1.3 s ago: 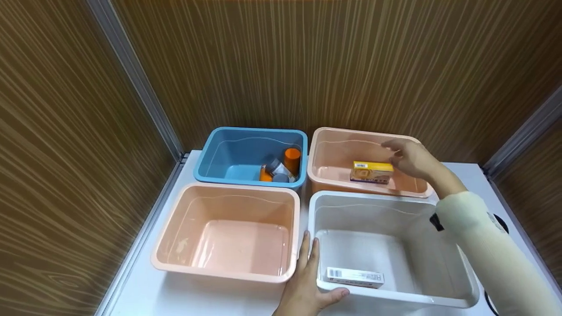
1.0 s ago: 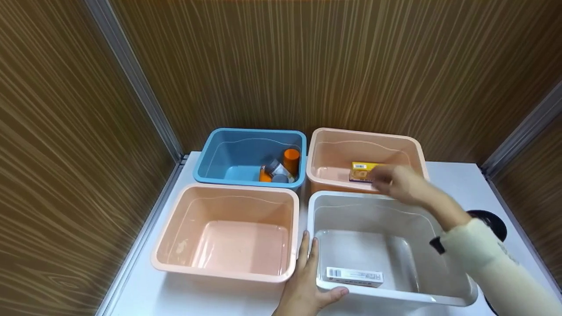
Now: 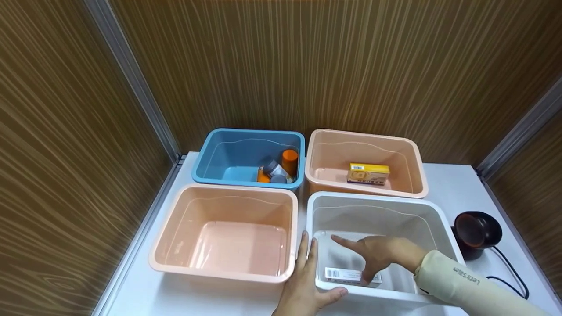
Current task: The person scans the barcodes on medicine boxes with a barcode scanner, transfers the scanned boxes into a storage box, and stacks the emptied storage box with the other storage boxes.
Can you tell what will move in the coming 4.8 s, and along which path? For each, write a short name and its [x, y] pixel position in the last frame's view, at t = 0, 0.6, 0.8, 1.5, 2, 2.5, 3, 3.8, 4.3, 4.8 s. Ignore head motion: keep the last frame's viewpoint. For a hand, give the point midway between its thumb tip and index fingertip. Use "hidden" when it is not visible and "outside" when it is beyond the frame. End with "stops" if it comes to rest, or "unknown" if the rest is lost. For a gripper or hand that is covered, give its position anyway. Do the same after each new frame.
red and white medicine box: [353, 276] [348, 268] [351, 259] [373, 218] [400, 199] [437, 204] [475, 211] [468, 252] [478, 241] [482, 193]
right hand: [351, 258] [352, 251] [354, 240] [387, 207] [422, 191] [462, 198] [502, 212] [484, 258] [501, 248] [512, 197]

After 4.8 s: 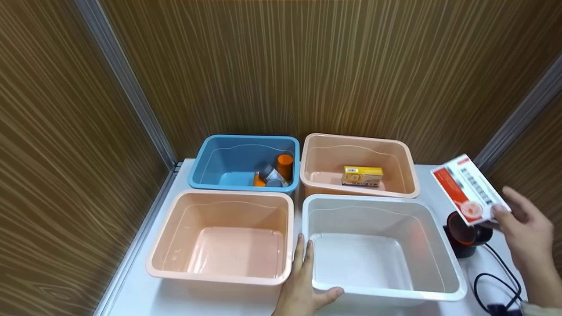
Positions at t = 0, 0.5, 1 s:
red and white medicine box: [470, 190] [419, 155] [381, 153]
right hand: [499, 194] [445, 156] [404, 146]

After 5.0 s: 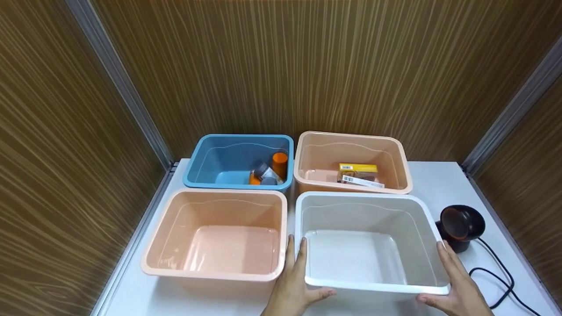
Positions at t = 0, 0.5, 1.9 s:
white plastic storage box: [371, 243] [371, 243] [384, 237]
right hand: [430, 262] [428, 264] [453, 271]

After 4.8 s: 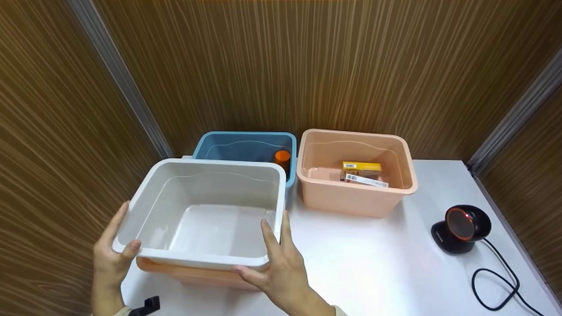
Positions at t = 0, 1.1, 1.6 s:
white plastic storage box: [205, 215] [211, 227] [212, 229]
left hand: [141, 219] [149, 229] [149, 231]
right hand: [253, 241] [255, 253] [256, 255]

